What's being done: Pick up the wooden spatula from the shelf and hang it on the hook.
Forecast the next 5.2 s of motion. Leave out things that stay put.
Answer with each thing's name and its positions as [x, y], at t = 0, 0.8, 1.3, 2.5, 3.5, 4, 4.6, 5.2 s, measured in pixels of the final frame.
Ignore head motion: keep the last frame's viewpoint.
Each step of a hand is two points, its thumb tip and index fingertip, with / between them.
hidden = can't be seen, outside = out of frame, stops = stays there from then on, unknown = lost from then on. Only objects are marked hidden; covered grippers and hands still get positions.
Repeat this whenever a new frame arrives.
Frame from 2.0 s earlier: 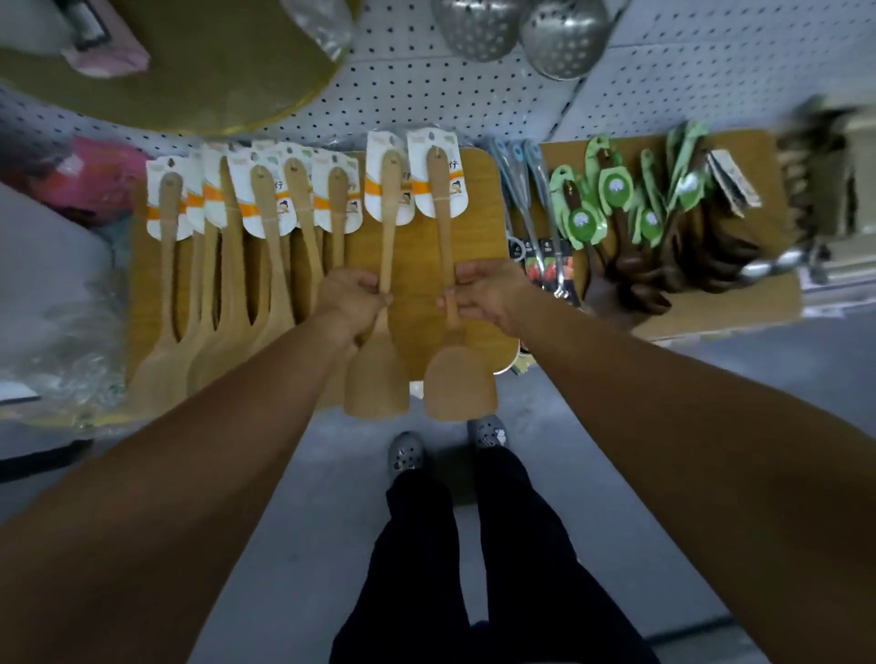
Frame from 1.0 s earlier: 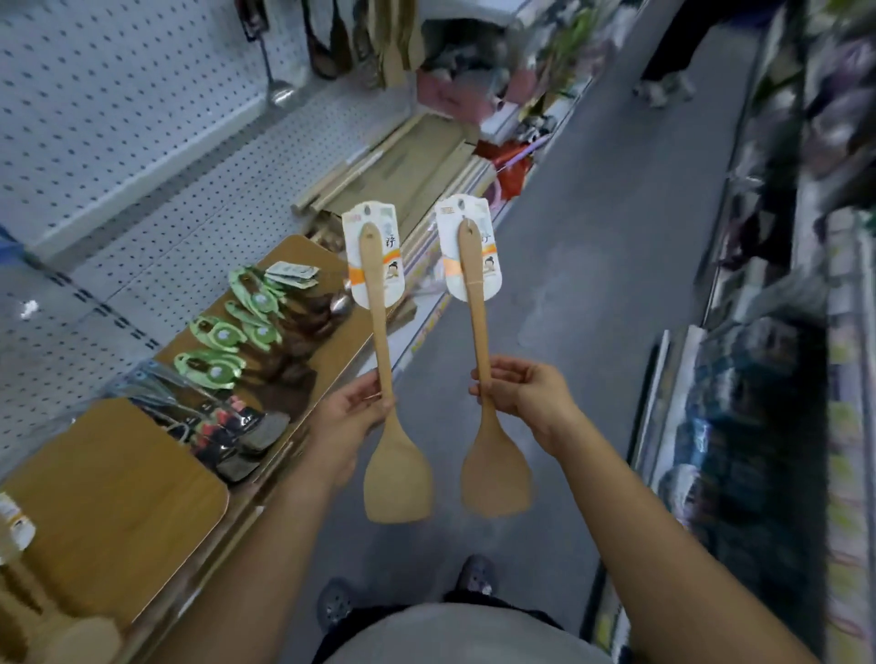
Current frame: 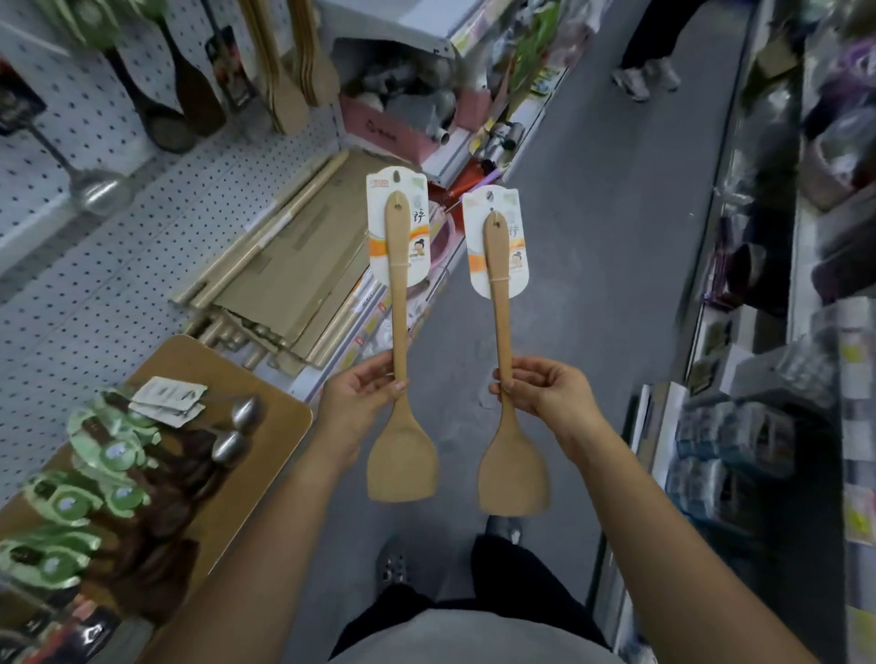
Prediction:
wooden spatula with white card: [400, 340] [390, 133] [372, 85] [391, 58] [390, 46] [380, 51] [417, 45] [430, 20]
wooden spatula with white card: [504, 350] [463, 132] [433, 86] [427, 30] [359, 5] [325, 0] outside outside
left hand: [403, 385]/[396, 352] [410, 176]/[395, 152] [395, 121]/[378, 102] [417, 93]/[403, 79] [419, 86]/[406, 66] [418, 85]/[400, 81] [442, 78]/[429, 70] [439, 76]/[434, 66]
right hand: [506, 385]/[505, 368] [476, 158]/[471, 149] [451, 102]/[439, 93] [452, 47]/[442, 39] [380, 10]/[378, 2] [354, 14]/[348, 8] outside outside

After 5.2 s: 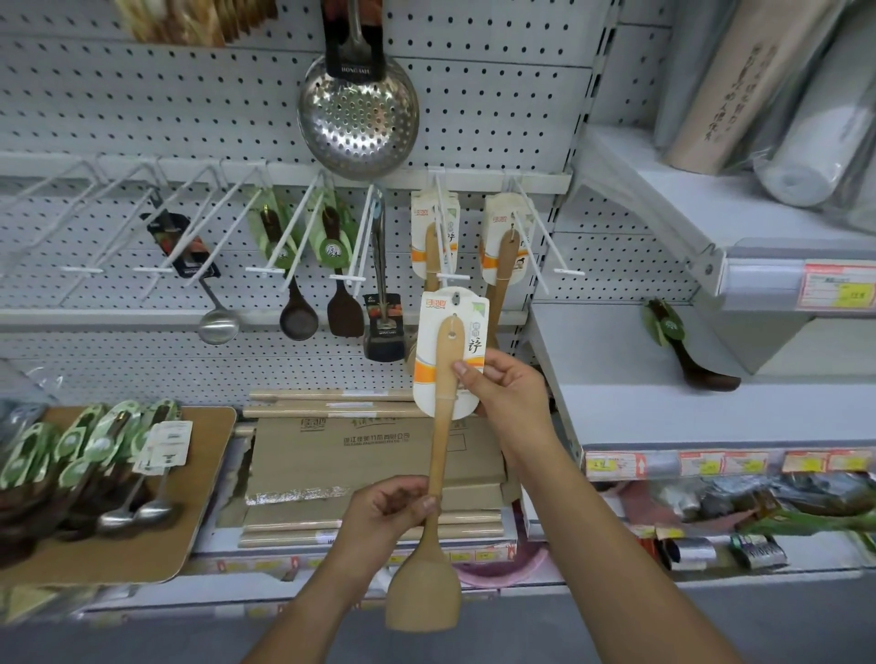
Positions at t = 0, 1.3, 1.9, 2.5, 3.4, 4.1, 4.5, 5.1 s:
wooden spatula with white card: [438, 459] [430, 372] [431, 308] [430, 286] hidden hidden hidden hidden
left hand: [431, 504]/[437, 488] [425, 400]/[428, 396] [427, 340]/[429, 340] [398, 362]/[394, 373] outside outside outside outside
right hand: [456, 369]/[455, 355] [441, 296]/[444, 293] [451, 256]/[448, 260] [426, 317]/[434, 338] outside outside outside outside

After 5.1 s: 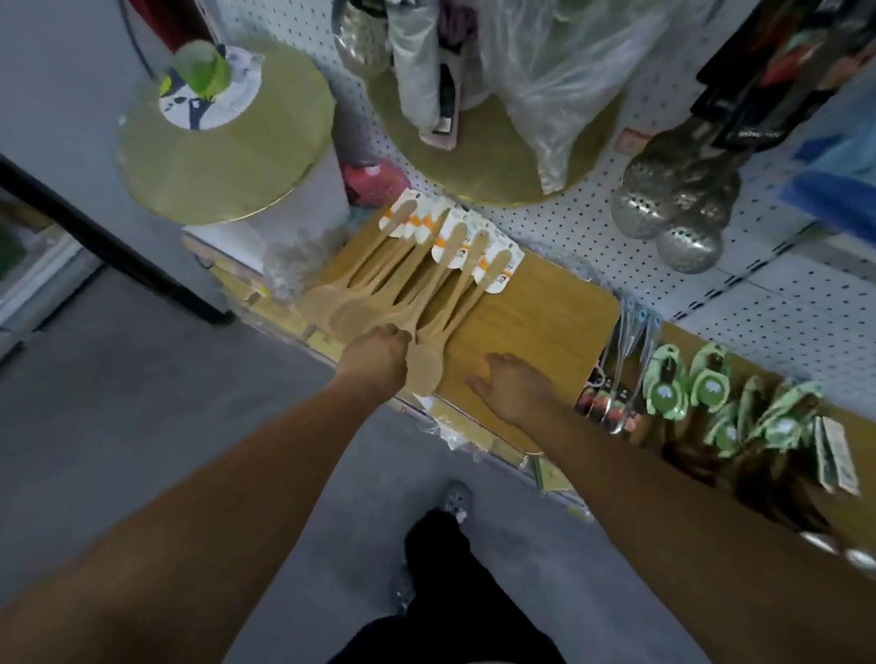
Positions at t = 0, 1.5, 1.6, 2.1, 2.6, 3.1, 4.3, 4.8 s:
wooden spatula with white card: hidden [411, 286] [416, 282] [525, 385] outside outside outside outside
wooden spatula with white card: [458, 318] [462, 326] [458, 331] [631, 461] outside outside outside outside
left hand: [397, 359]/[401, 340] [405, 301]/[403, 292] [405, 300]/[404, 290] [488, 416]/[512, 398] outside outside outside outside
right hand: [469, 373]/[494, 361] [450, 334]/[464, 338] [446, 343]/[460, 343] [578, 491]/[594, 479] outside outside outside outside

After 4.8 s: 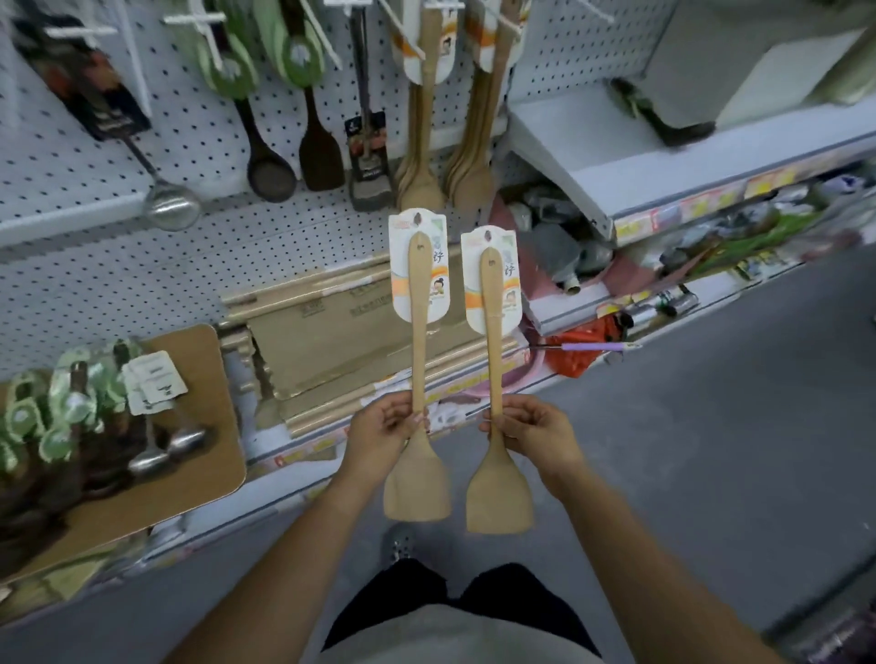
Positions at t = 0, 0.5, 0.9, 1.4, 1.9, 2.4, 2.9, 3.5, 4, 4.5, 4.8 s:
wooden spatula with white card: [419, 367] [431, 297] [477, 253] [466, 229] [481, 225] [471, 224] [455, 233] [443, 257] [476, 255] [513, 218] [511, 214]
wooden spatula with white card: [495, 379] [510, 286] [565, 214] [567, 219] [583, 206] [579, 203] [546, 159] [497, 121] [509, 61] stops
left hand: [420, 419]/[421, 399] [444, 345]/[438, 328] [498, 300]/[492, 283] [488, 278]/[480, 259] [500, 274]/[493, 251] [491, 277]/[488, 252] [478, 283]/[474, 263] [469, 303]/[465, 287] [492, 303]/[490, 286] [514, 286]/[514, 274] [513, 282]/[508, 272]
right hand: [497, 423]/[492, 411] [520, 330]/[513, 320] [573, 258]/[567, 249] [577, 269]/[570, 259] [592, 251]/[585, 239] [589, 249]/[582, 238] [556, 191]/[552, 187] [513, 163]/[507, 163] [517, 153]/[503, 156] [528, 147]/[515, 136] [527, 141]/[514, 126]

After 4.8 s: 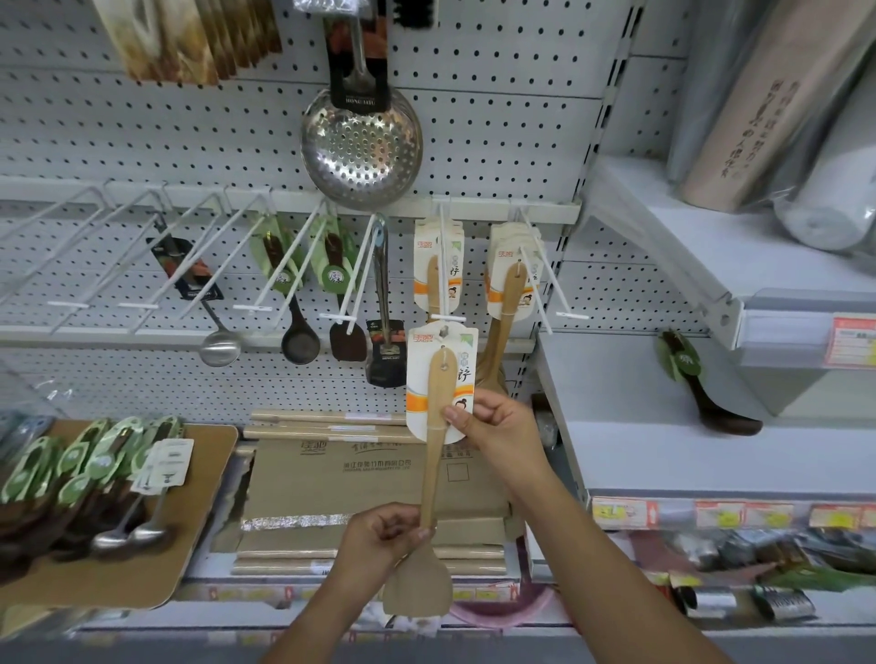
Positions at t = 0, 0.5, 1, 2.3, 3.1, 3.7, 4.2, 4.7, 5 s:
wooden spatula with white card: [431, 470] [432, 465] [437, 458] [432, 323] hidden hidden hidden hidden hidden
left hand: [427, 536]/[428, 521] [430, 530]/[432, 518] [431, 513]/[437, 507] [431, 391]/[422, 384] [51, 563]/outside outside outside outside outside
right hand: [447, 412]/[444, 394] [443, 408]/[442, 390] [446, 396]/[447, 383] [448, 333]/[445, 342] [138, 514]/[161, 467] outside outside outside outside

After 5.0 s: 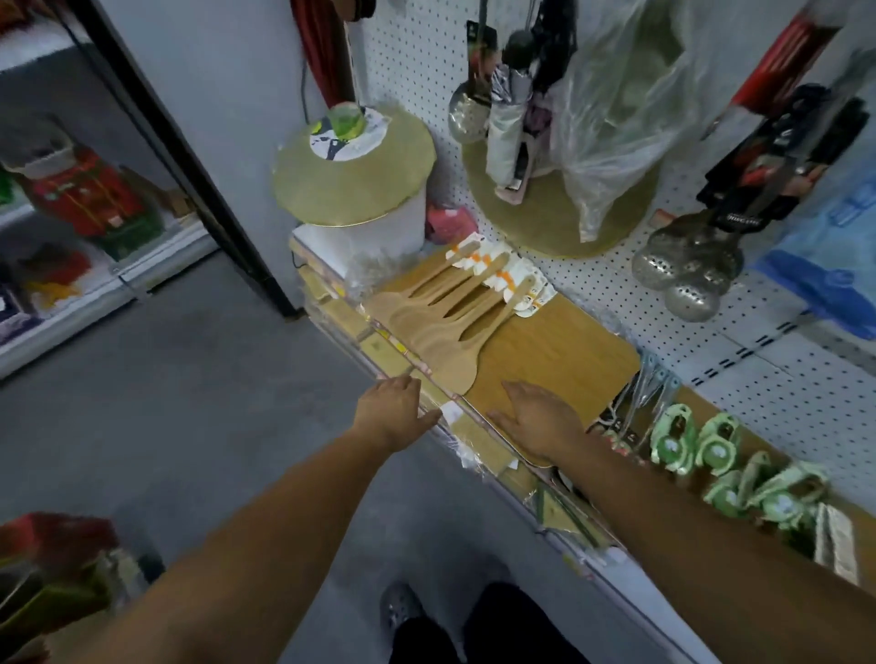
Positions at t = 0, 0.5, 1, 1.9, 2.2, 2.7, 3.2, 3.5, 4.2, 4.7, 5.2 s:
wooden spatula with white card: hidden hidden [482, 305] [458, 320] [453, 322] [502, 358] [622, 533] outside outside outside outside
wooden spatula with white card: [490, 331] [490, 331] [490, 331] [494, 343] [504, 360] [542, 420] outside outside outside hidden hidden
left hand: [439, 407]/[415, 380] [441, 347]/[436, 327] [478, 327]/[469, 309] [448, 329]/[449, 324] [437, 339]/[443, 334] [466, 387]/[481, 372] [555, 545]/[584, 538] outside outside outside outside
right hand: [491, 408]/[509, 381] [488, 365]/[508, 356] [481, 327]/[499, 335] [475, 353]/[485, 352] [485, 372]/[488, 369] [505, 440]/[519, 424] outside outside outside outside unknown

